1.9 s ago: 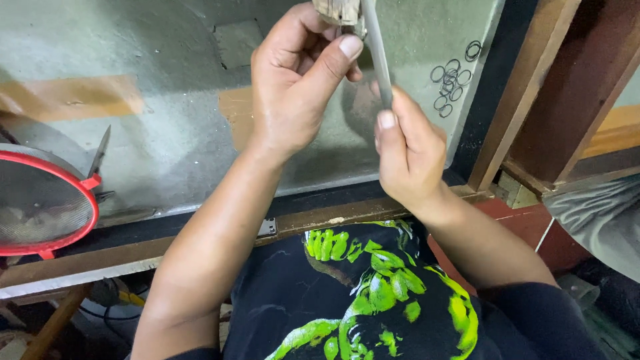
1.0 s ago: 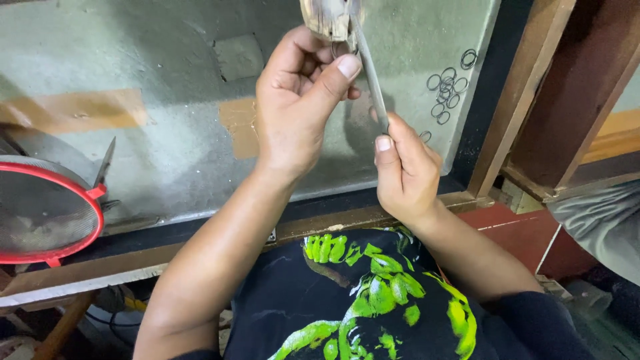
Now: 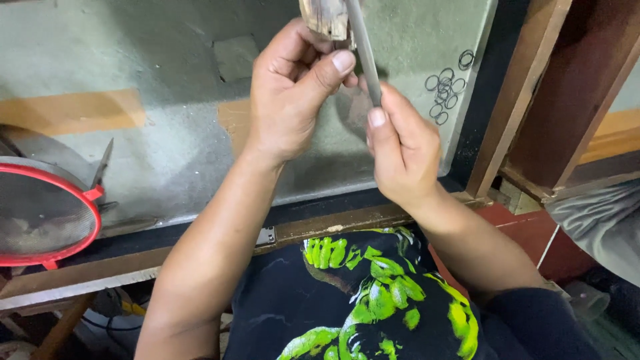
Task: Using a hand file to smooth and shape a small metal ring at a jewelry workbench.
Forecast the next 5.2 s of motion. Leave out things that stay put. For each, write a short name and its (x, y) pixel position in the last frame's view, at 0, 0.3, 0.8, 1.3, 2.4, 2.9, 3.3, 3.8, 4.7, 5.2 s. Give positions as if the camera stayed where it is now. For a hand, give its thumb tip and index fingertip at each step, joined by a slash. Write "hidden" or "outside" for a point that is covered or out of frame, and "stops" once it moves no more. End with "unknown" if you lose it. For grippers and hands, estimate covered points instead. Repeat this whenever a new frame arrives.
steel hand file: (365, 52) (367, 55) (364, 43) (410, 87) (375, 73) (366, 55) (425, 98) (446, 93) (451, 86) (395, 60)
small metal ring: (351, 44) (354, 46) (354, 48) (354, 48) (353, 45) (352, 44) (357, 54) (389, 153) (394, 141) (364, 82)
left hand: (350, 60)/(332, 61) (352, 59)/(335, 62) (350, 59)/(333, 61) (351, 59)/(331, 61) (350, 58)/(332, 62) (351, 58)/(333, 62) (354, 68)/(334, 59) (385, 166)/(398, 122) (381, 143)/(385, 143) (351, 83)/(357, 103)
right hand: (378, 118)/(365, 84) (380, 117)/(367, 87) (377, 100)/(359, 69) (408, 154)/(417, 116) (392, 136)/(392, 105) (383, 118)/(384, 86) (417, 158)/(427, 124) (402, 152)/(393, 134) (418, 151)/(409, 147) (414, 129)/(415, 108)

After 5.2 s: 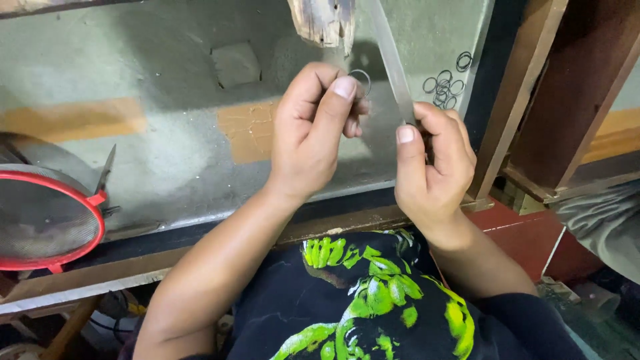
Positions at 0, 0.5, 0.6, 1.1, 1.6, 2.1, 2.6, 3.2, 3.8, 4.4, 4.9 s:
steel hand file: (391, 60) (374, 65) (371, 61) (361, 43) (373, 47) (368, 49) (367, 51) (389, 61) (372, 54) (372, 52) (376, 71)
small metal ring: (358, 83) (352, 63) stops
left hand: (345, 84)/(352, 104) (341, 62)/(338, 87) (342, 60)/(337, 86) (342, 57)/(335, 82) (340, 58)/(330, 82) (341, 59)/(337, 77) (340, 60)/(338, 80) (341, 59)/(330, 85) stops
right hand: (410, 129)/(411, 108) (400, 124)/(395, 105) (397, 119)/(391, 99) (382, 92)/(375, 71) (383, 94)/(378, 71) (380, 87)/(357, 84) (376, 83)/(362, 80) (404, 113)/(385, 116) (385, 94)/(370, 90) (386, 88)/(369, 89) (398, 122)/(382, 120)

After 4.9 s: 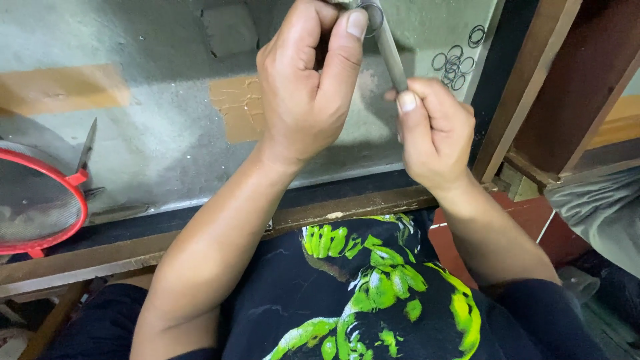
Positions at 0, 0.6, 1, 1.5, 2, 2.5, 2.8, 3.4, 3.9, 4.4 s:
steel hand file: (386, 40) (387, 15) (379, 16) (380, 46) (376, 18) (375, 45) (398, 49) (391, 50) (387, 47) (402, 10)
small metal ring: (368, 20) (367, 14) (367, 14) (373, 11) (364, 7) (369, 10) (360, 5) (364, 14) (362, 21) (353, 27)
left hand: (353, 20)/(339, 50) (352, 8)/(341, 54) (352, 6)/(342, 50) (354, 7)/(347, 50) (350, 2)/(342, 44) (353, 6)/(345, 46) (352, 4)/(351, 46) (362, 20)/(369, 49) (353, 22)/(366, 48) (349, 39)/(358, 56)
right hand: (408, 97)/(389, 96) (400, 52)/(377, 55) (387, 53)/(369, 52) (389, 109)/(374, 109) (383, 69)/(363, 71) (383, 109)/(367, 109) (402, 119)/(381, 117) (405, 120)/(399, 106) (420, 111)/(416, 98) (390, 49)/(382, 33)

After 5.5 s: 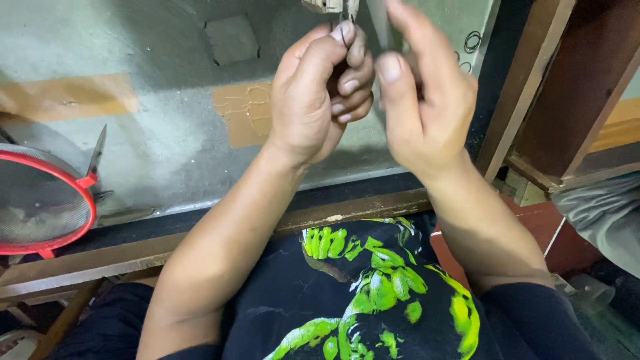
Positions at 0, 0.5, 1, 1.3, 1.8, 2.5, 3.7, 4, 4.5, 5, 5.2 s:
steel hand file: (379, 18) (385, 53) (381, 45) (367, 11) (364, 11) (375, 24) (356, 7) (424, 13) (486, 111) (496, 216) (518, 211)
small metal ring: (346, 31) (351, 30) (349, 26) (349, 25) (348, 20) (346, 21) (339, 20) (336, 23) (408, 194) (427, 254) (435, 268)
left hand: (347, 33)/(353, 63) (349, 30)/(348, 66) (350, 26)/(346, 62) (347, 23)/(346, 62) (349, 18)/(347, 56) (349, 28)/(341, 56) (344, 21)/(340, 56) (351, 34)/(340, 66) (399, 194)/(408, 189) (416, 257)/(429, 242) (428, 279)/(432, 265)
right hand: (390, 61)/(393, 16) (416, 113)/(414, 87) (409, 105)/(409, 76) (398, 63)/(394, 27) (391, 54)/(389, 17) (400, 79)/(401, 42) (389, 51)/(375, 15) (429, 73)/(446, 21) (411, 209)/(414, 182) (431, 260)/(435, 247) (436, 260)/(439, 248)

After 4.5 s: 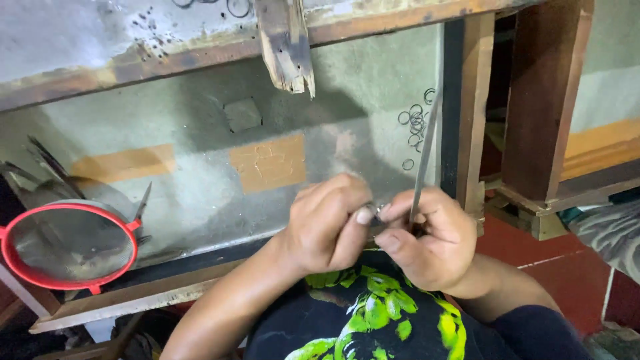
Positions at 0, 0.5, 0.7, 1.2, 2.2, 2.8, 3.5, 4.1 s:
steel hand file: (426, 152) (439, 222) (455, 217) (438, 213) (432, 196) (413, 169) (359, 126) (351, 131)
small metal ring: (378, 212) (391, 252) (398, 263) (402, 267) (396, 257) (375, 199) (333, 116) (332, 114)
left hand: (366, 208)/(376, 207) (380, 252)/(389, 241) (390, 268)/(393, 259) (398, 278)/(398, 269) (398, 265)/(394, 250) (364, 200)/(368, 190) (333, 117)/(340, 123) (326, 116)/(330, 127)
right hand: (384, 225)/(386, 206) (396, 259)/(400, 250) (401, 260)/(404, 251) (404, 253)/(404, 245) (406, 246)/(400, 238) (400, 225)/(389, 195) (381, 172)/(375, 145) (378, 169)/(366, 144)

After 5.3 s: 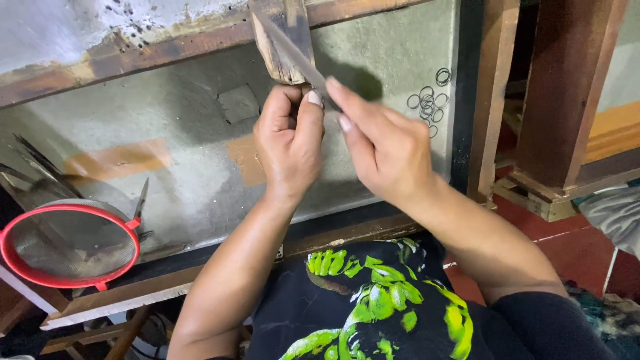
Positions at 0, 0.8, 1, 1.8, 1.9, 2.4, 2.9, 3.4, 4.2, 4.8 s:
steel hand file: (295, 56) (422, 151) (421, 154) (371, 152) (367, 154) (350, 170) (360, 165) (375, 157) (390, 126) (385, 126)
small metal ring: (315, 90) (384, 222) (389, 232) (374, 208) (370, 205) (358, 203) (362, 200) (366, 209) (370, 201) (376, 213)
left hand: (310, 95)/(310, 113) (371, 231)/(375, 225) (385, 244)/(390, 243) (368, 214)/(366, 207) (364, 207)/(362, 202) (351, 205)/(354, 207) (323, 187)/(334, 190) (365, 211)/(364, 204) (359, 217)/(359, 194) (381, 225)/(376, 198)
right hand: (347, 116)/(338, 86) (392, 215)/(386, 201) (399, 222)/(388, 210) (382, 194)/(370, 190) (378, 191)/(368, 189) (366, 195)/(361, 189) (371, 197)/(364, 194) (377, 203)/(367, 202) (387, 195)/(376, 198) (384, 195)/(375, 201)

